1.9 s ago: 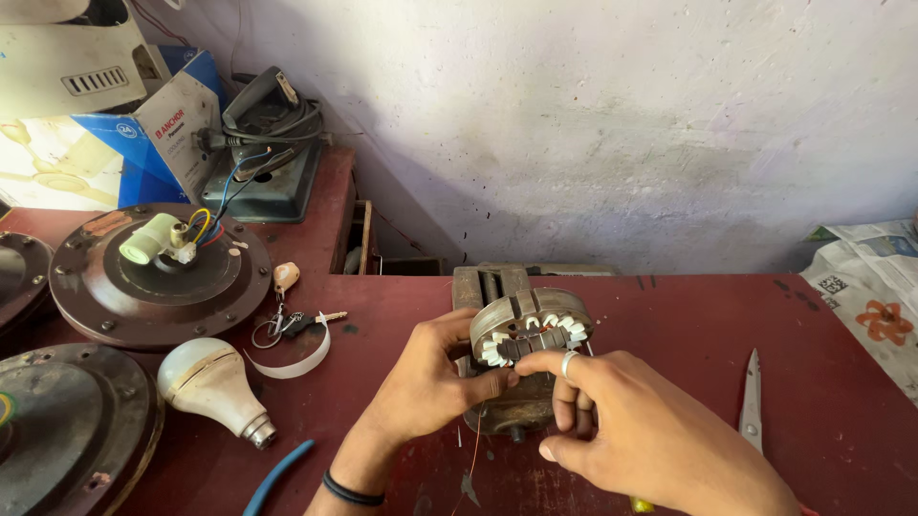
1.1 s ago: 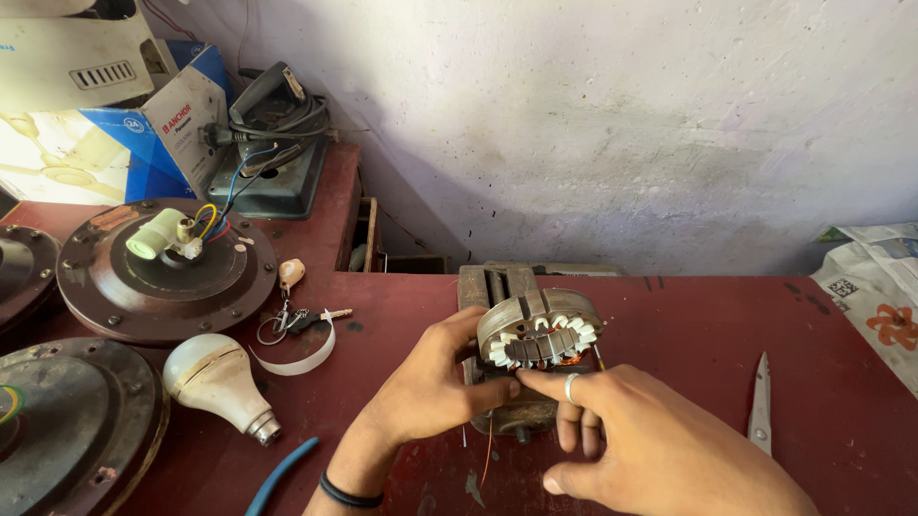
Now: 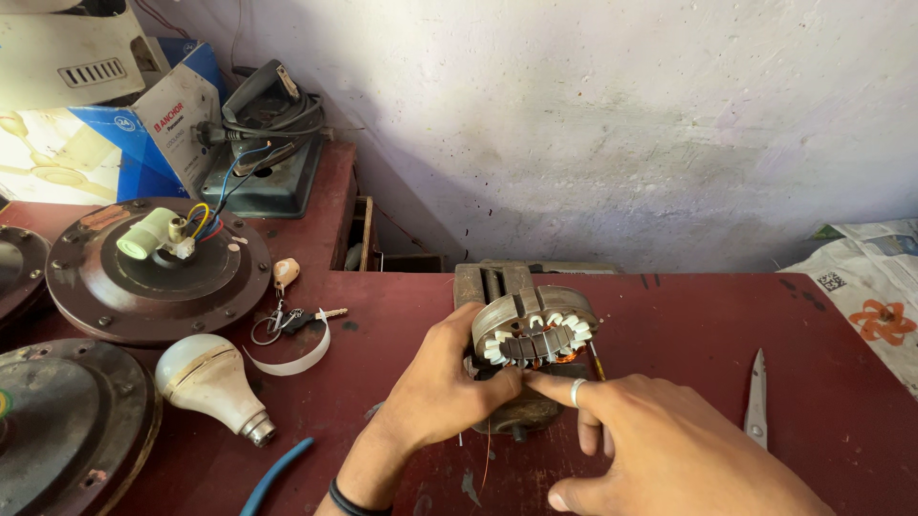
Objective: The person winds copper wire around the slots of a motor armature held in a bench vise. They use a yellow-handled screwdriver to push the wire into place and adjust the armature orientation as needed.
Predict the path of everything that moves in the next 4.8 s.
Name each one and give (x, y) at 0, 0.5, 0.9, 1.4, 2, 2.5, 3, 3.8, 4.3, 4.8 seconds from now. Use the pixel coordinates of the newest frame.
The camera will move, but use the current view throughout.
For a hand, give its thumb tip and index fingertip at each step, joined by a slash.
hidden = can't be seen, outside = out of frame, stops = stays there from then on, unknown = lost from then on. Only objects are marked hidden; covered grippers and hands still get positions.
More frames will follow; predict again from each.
thin copper wire: (488, 454) (488, 454) (488, 454) (488, 454) (488, 454) (488, 454) (488, 454) (488, 454) (506, 450) hidden
left hand: (516, 377)/(511, 335) (519, 374)/(514, 330) (525, 375)/(514, 330) (522, 377)/(514, 330) (516, 378)/(514, 332) (519, 372)/(518, 333) (517, 379)/(520, 333) (486, 367)/(486, 290) (516, 372)/(509, 312) (519, 374)/(511, 330)
right hand: (556, 505)/(541, 384) (557, 514)/(530, 390) outside/(546, 383) outside/(545, 412) (558, 365)/(593, 325) (541, 371)/(532, 329) (542, 376)/(524, 326) (587, 363)/(600, 312) (517, 507)/(491, 463) unknown

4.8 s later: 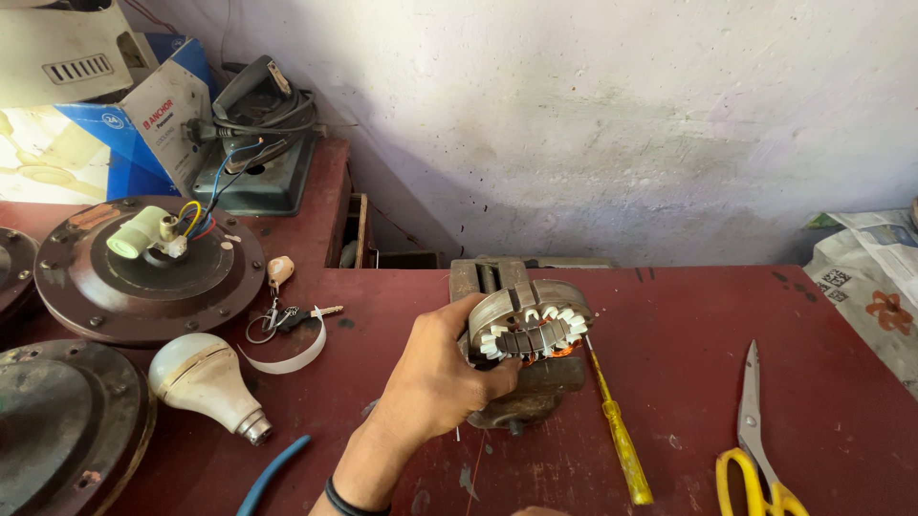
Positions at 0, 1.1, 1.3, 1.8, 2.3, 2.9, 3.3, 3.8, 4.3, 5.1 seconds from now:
thin copper wire: hidden (503, 384) (510, 384) (483, 507) (463, 515) (493, 512) (485, 508) (486, 483) (494, 471) (483, 454)
left hand: (515, 367)/(507, 324) (491, 505)/(482, 502) (484, 425)/(478, 448) (515, 360)/(501, 426) (521, 335)/(505, 407) (524, 387)/(514, 441) (533, 402)/(509, 464) (516, 370)/(497, 440) (501, 392)/(466, 413) (477, 352)/(509, 308)

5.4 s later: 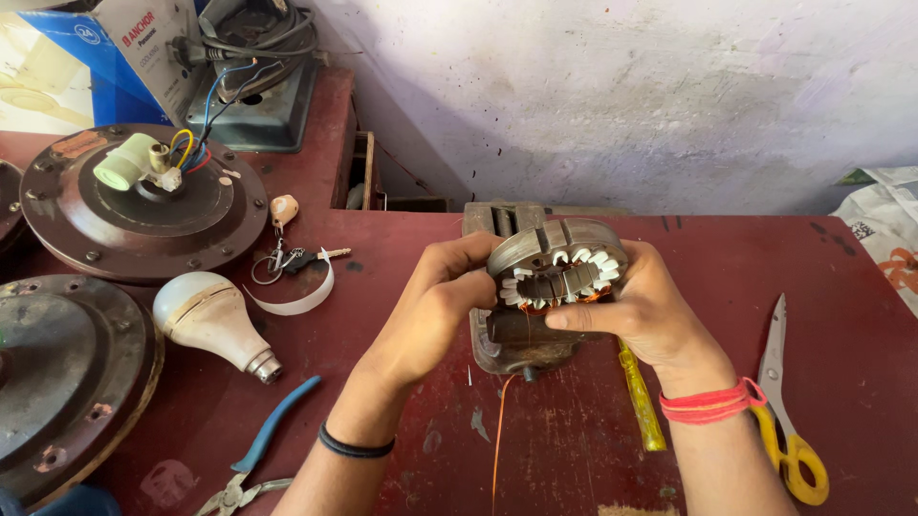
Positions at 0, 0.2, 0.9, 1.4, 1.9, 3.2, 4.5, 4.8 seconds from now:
thin copper wire: (502, 409) (512, 409) (495, 406) (495, 406) (495, 406) (486, 401) (509, 449) (508, 464)
left hand: (489, 291)/(526, 274) (486, 289)/(526, 270) (542, 327)/(528, 262) (536, 328)/(532, 274) (518, 320)/(522, 265) (483, 231)/(522, 270) (539, 312)/(532, 256) (538, 316)/(531, 266)
right hand: (551, 324)/(543, 264) (547, 324)/(539, 264) (557, 323)/(546, 250) (608, 306)/(592, 216) (569, 363)/(582, 366) (495, 365)/(519, 397) (495, 416)/(551, 436) (495, 430)/(543, 442)

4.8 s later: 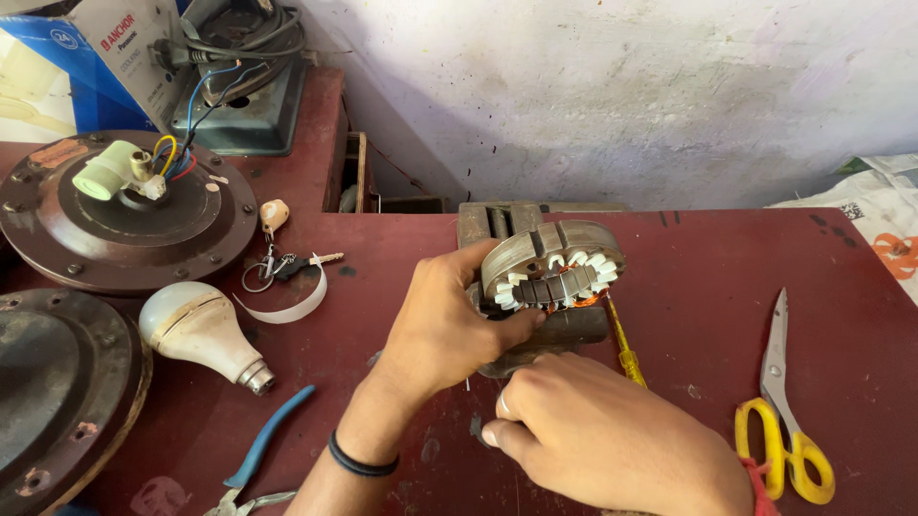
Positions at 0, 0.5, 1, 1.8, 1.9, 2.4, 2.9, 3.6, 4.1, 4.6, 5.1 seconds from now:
yellow-handled screwdriver: (628, 360) (628, 360) (640, 367) (852, 211) (812, 250) (738, 230) (730, 249) (745, 354) (714, 293) (704, 286) (738, 290)
thin copper wire: (506, 473) (473, 463) stops
right hand: (492, 438)/(542, 449) (565, 440)/(577, 438) (622, 355)/(634, 323) outside/(909, 217) outside/(883, 241) (676, 239)/(647, 249) (667, 263)/(640, 276) (689, 370)/(663, 364) (713, 309)/(681, 311) (708, 303)/(678, 302) (717, 309)/(677, 316)

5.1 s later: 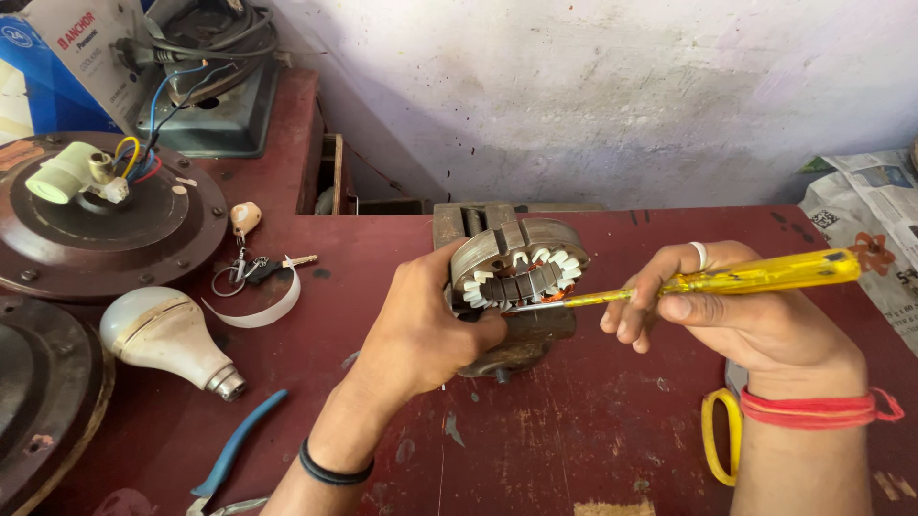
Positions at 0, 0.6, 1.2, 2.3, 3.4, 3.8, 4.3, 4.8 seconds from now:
yellow-handled screwdriver: (688, 284) (628, 291) (605, 365) stops
left hand: (498, 321)/(497, 265) (497, 317)/(499, 266) (497, 317)/(500, 264) (506, 312)/(488, 251) (501, 303)/(458, 278) (502, 312)/(464, 274) (500, 333)/(489, 264) (487, 325)/(479, 278)
right hand: (674, 303)/(638, 311) (604, 301)/(627, 321) (587, 294)/(596, 218) (523, 318)/(509, 238) (526, 314)/(508, 261) (520, 323)/(507, 268) (523, 327)/(503, 267) (549, 324)/(547, 256)

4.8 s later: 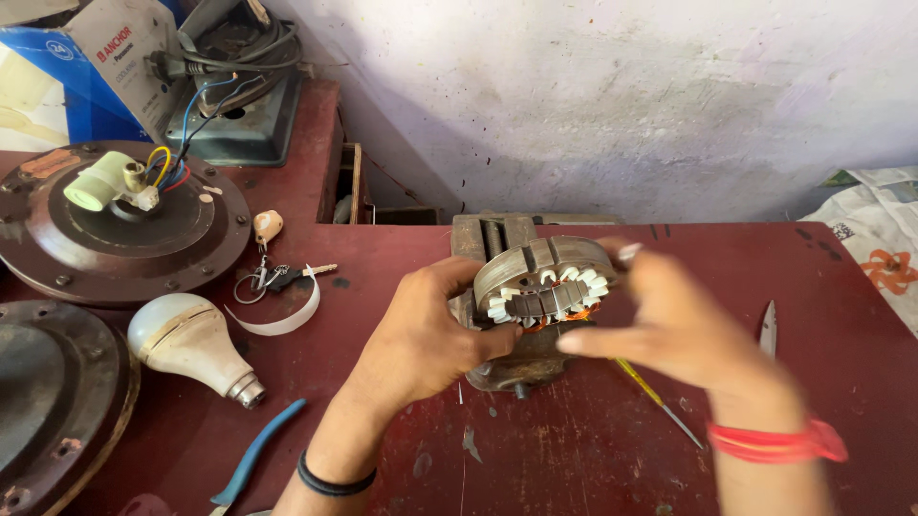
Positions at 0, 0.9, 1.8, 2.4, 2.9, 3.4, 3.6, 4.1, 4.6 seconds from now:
thin copper wire: (463, 473) (499, 476) outside (509, 459) (507, 464) (509, 428) (486, 437) (506, 412) (509, 411)
left hand: (509, 338)/(500, 290) (493, 463)/(454, 433) (477, 466)/(451, 492) (531, 335)/(524, 392) (534, 343)/(529, 399) (437, 294)/(439, 321) (439, 257)/(466, 239) (455, 246)/(514, 260) (460, 263)/(526, 272)
right hand: (571, 338)/(569, 268) (525, 396)/(502, 372) (526, 384)/(518, 370) (601, 361)/(599, 336) (571, 406)/(543, 346) (545, 423)/(558, 410) (482, 422)/(533, 424) (522, 339)/(528, 359) (521, 322)/(524, 331)

